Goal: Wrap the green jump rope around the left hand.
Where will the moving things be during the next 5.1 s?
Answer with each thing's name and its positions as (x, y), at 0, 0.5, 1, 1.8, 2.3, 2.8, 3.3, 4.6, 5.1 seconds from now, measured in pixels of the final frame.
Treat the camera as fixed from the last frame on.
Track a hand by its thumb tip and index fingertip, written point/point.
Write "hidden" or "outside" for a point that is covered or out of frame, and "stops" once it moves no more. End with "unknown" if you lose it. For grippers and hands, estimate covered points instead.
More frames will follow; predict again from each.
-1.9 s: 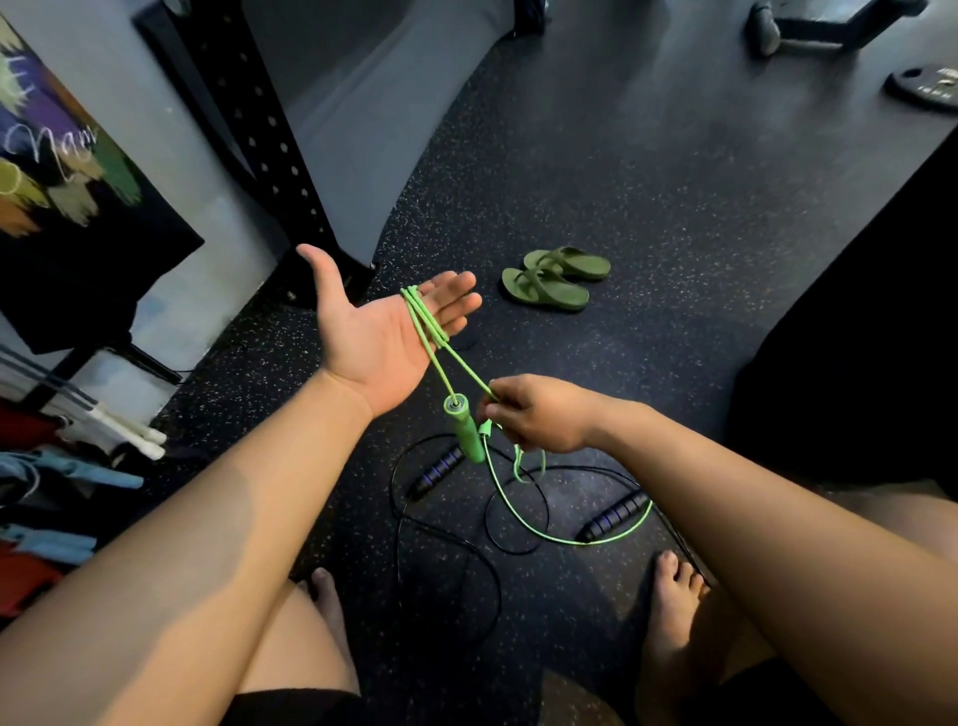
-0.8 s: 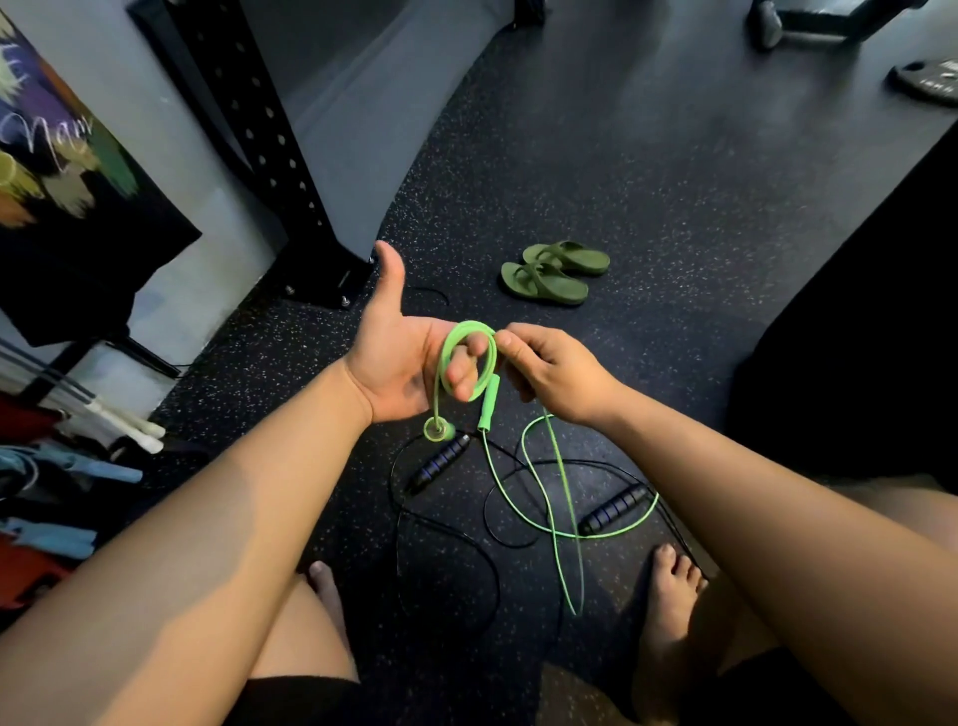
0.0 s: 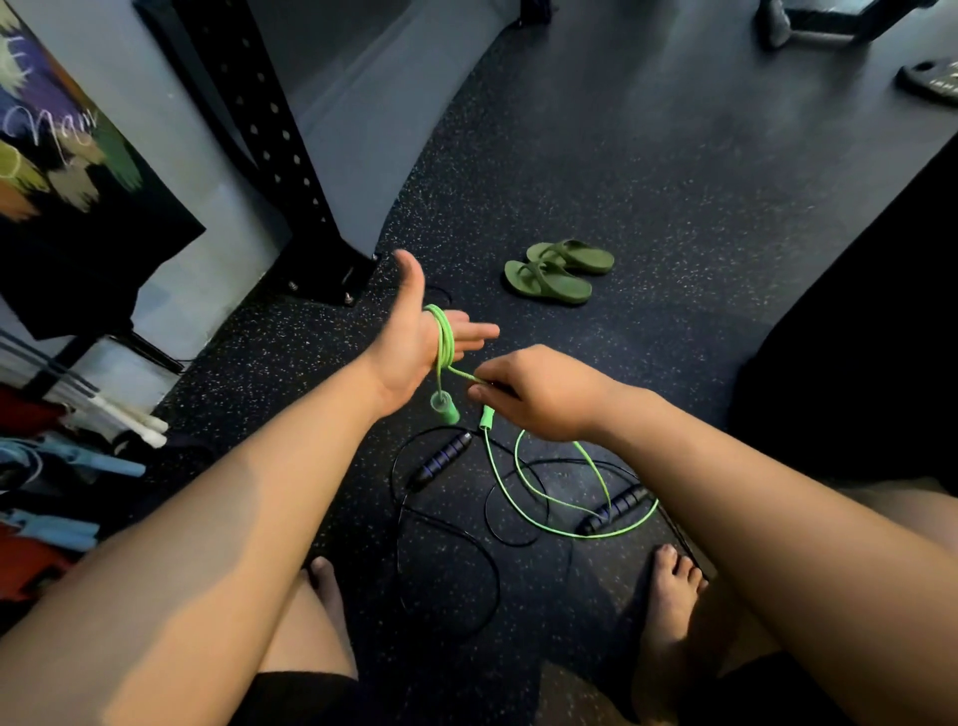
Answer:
green jump rope: (457, 374) (477, 404) (463, 363) (468, 406) (471, 383) (442, 348) (469, 406) (456, 368) (460, 419)
left hand: (399, 261)/(501, 336) (451, 278)/(516, 423) (361, 243)/(499, 315) (466, 296)/(517, 420) (397, 252)/(488, 376) (337, 249)/(459, 287) (459, 296)/(515, 420) (421, 268)/(506, 354) (468, 293)/(485, 442)
right hand: (475, 389)/(493, 398) (491, 351)/(511, 356) (492, 378)/(500, 402) (477, 382)/(507, 379) (490, 342)/(513, 384) (492, 397)/(501, 423) (470, 385)/(491, 394) (474, 386)/(483, 382) (475, 378)/(493, 370)

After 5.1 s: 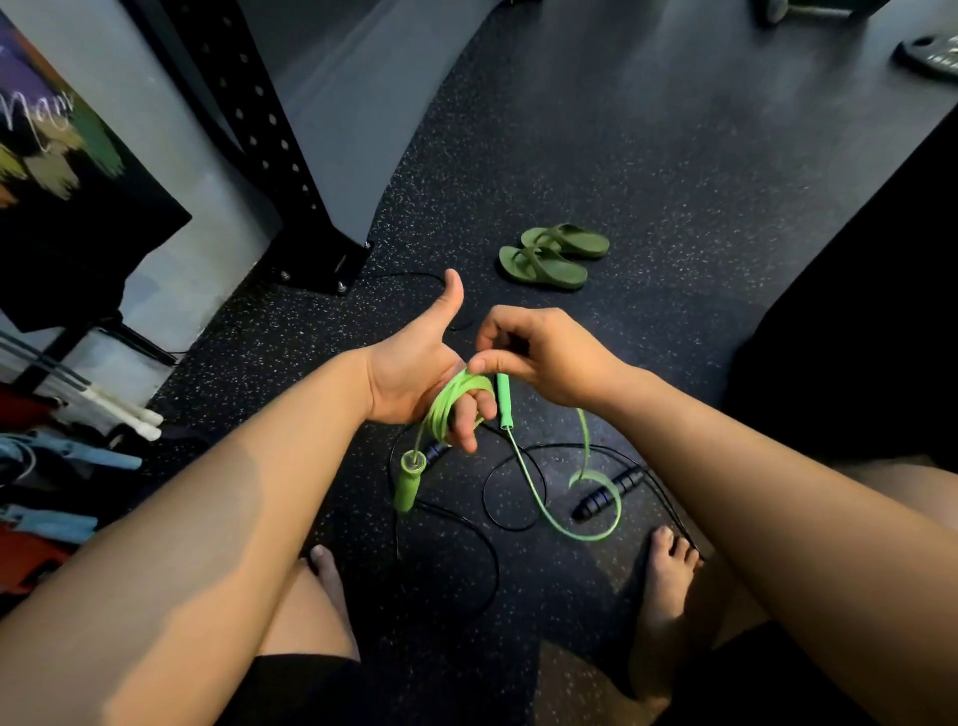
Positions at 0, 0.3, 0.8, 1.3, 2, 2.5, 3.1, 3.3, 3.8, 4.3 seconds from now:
green jump rope: (455, 404) (458, 371) (434, 325) (450, 364) (452, 394) (431, 346) (465, 375) (470, 401) (441, 331) (420, 317)
left hand: (461, 276)/(481, 427) (392, 236)/(468, 363) (318, 226)/(464, 270) (429, 260)/(504, 367) (390, 254)/(489, 399) (306, 249)/(464, 300) (428, 257)/(528, 373) (443, 262)/(523, 419) (331, 224)/(498, 298) (339, 229)/(453, 276)
right hand: (470, 363)/(488, 354) (489, 332)/(499, 354) (480, 369)/(489, 396) (463, 371)/(481, 386) (484, 353)/(503, 386) (480, 402)/(487, 434) (465, 334)/(495, 359) (473, 344)/(504, 350) (485, 338)/(489, 383) (463, 369)/(475, 390)

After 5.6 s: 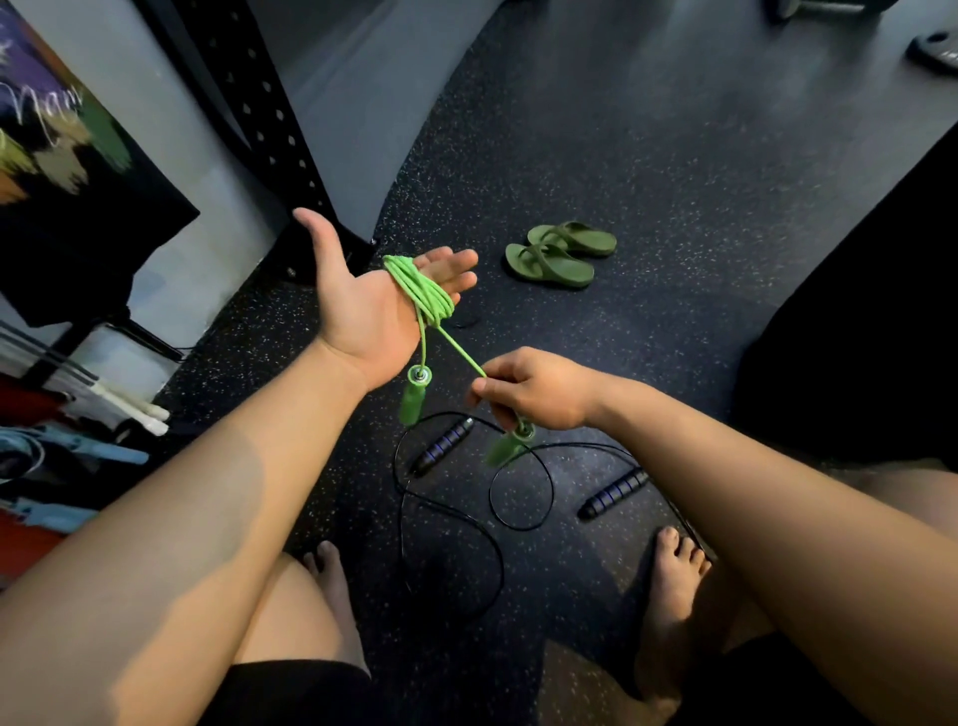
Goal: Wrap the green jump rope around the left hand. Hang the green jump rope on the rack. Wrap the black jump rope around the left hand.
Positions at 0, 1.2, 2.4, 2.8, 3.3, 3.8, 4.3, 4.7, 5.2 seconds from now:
green jump rope: (427, 304) (471, 391) (122, 497) (46, 469) (51, 465) (29, 463) stops
left hand: (306, 217)/(458, 256) (454, 268)/(474, 404) (38, 512)/(37, 471) outside outside (301, 543)/(326, 551) (11, 496)/outside (134, 443)/(125, 441) (410, 449)/(394, 439)
right hand: (473, 380)/(475, 405) (457, 377)/(491, 359) (63, 484)/(77, 473) outside (19, 441)/(18, 435) outside/(16, 432) (89, 462)/(88, 453) (252, 447)/(250, 445) (473, 456)/(473, 449)

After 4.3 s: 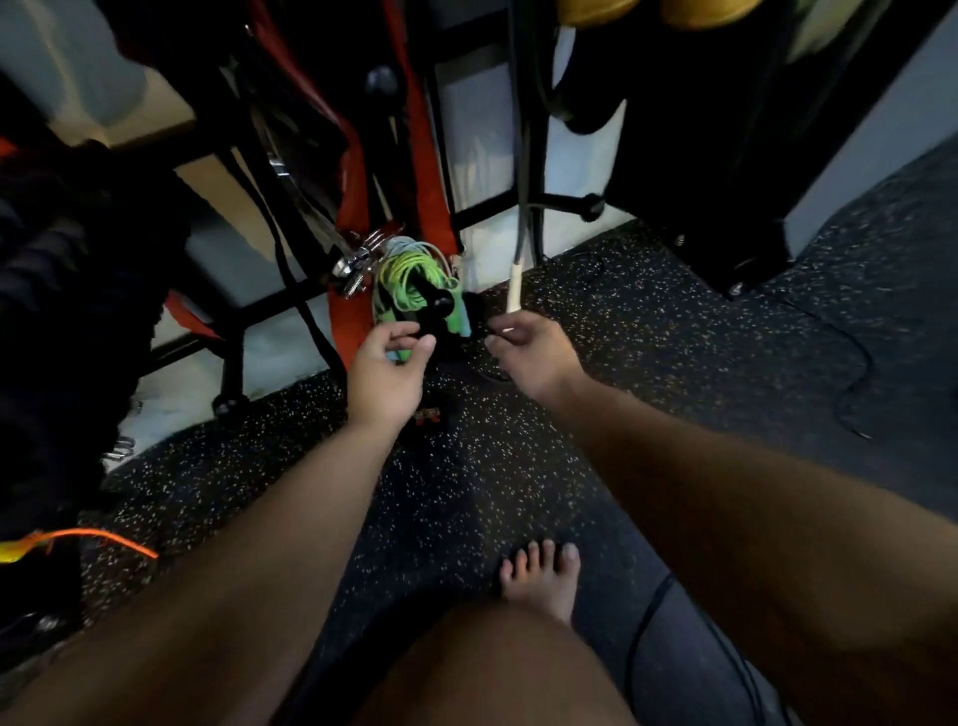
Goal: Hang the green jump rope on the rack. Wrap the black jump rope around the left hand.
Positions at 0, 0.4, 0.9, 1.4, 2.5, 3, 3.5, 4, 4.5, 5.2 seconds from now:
black jump rope: (689, 644) (689, 644) (689, 644) (689, 644) (904, 664) outside outside outside outside outside
left hand: (435, 338)/(423, 329) (701, 440)/(686, 427) outside (831, 667)/(810, 632) outside outside unknown
right hand: (495, 346)/(497, 335) (752, 509)/(750, 504) outside outside outside outside outside outside outside outside

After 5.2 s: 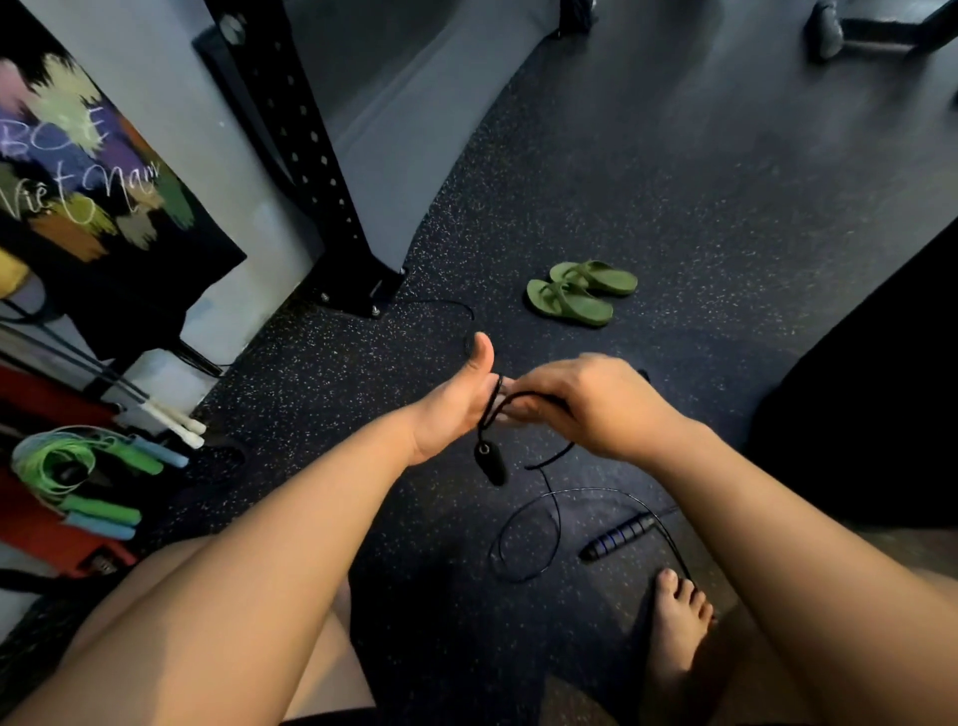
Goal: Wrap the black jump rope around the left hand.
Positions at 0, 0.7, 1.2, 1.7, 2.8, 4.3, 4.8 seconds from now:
black jump rope: (516, 449) (512, 416) (501, 420) (509, 436) (474, 392) (495, 396) (486, 399)
left hand: (495, 336)/(544, 403) (379, 266)/(491, 331) (393, 271)/(477, 343) (447, 280)/(514, 379) (339, 269)/(445, 299) (392, 277)/(493, 355) (343, 266)/(487, 300)
right hand: (520, 399)/(508, 393) (547, 425)/(554, 427) (540, 409)/(542, 388) (511, 389)/(532, 348) (485, 426)/(498, 444) (553, 402)/(514, 369) (529, 448)/(512, 444)

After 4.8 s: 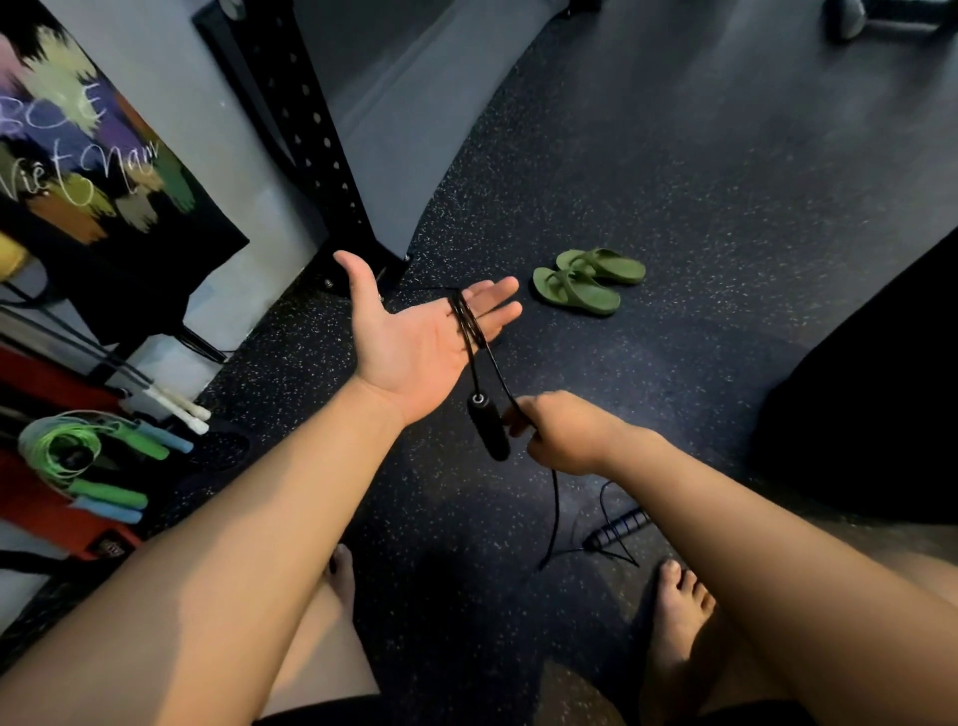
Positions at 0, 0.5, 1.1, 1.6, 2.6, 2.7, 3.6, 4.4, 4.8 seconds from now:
black jump rope: (491, 389) (490, 396) (484, 395) (475, 387) (474, 403) (481, 397) (466, 348) (505, 405) (497, 369)
left hand: (346, 251)/(493, 288) (476, 294)/(530, 370) (479, 294)/(493, 406) (461, 285)/(479, 392) (458, 283)/(499, 391) (465, 285)/(508, 404) (346, 249)/(487, 281) (481, 291)/(541, 423) (408, 255)/(532, 337)
right hand: (535, 438)/(517, 435) (530, 387)/(521, 398) (531, 379)/(523, 351) (583, 307)/(564, 332) (523, 347)/(517, 355) (528, 343)/(526, 354) (495, 399)/(506, 412) (517, 339)/(527, 350) (523, 346)/(520, 390)

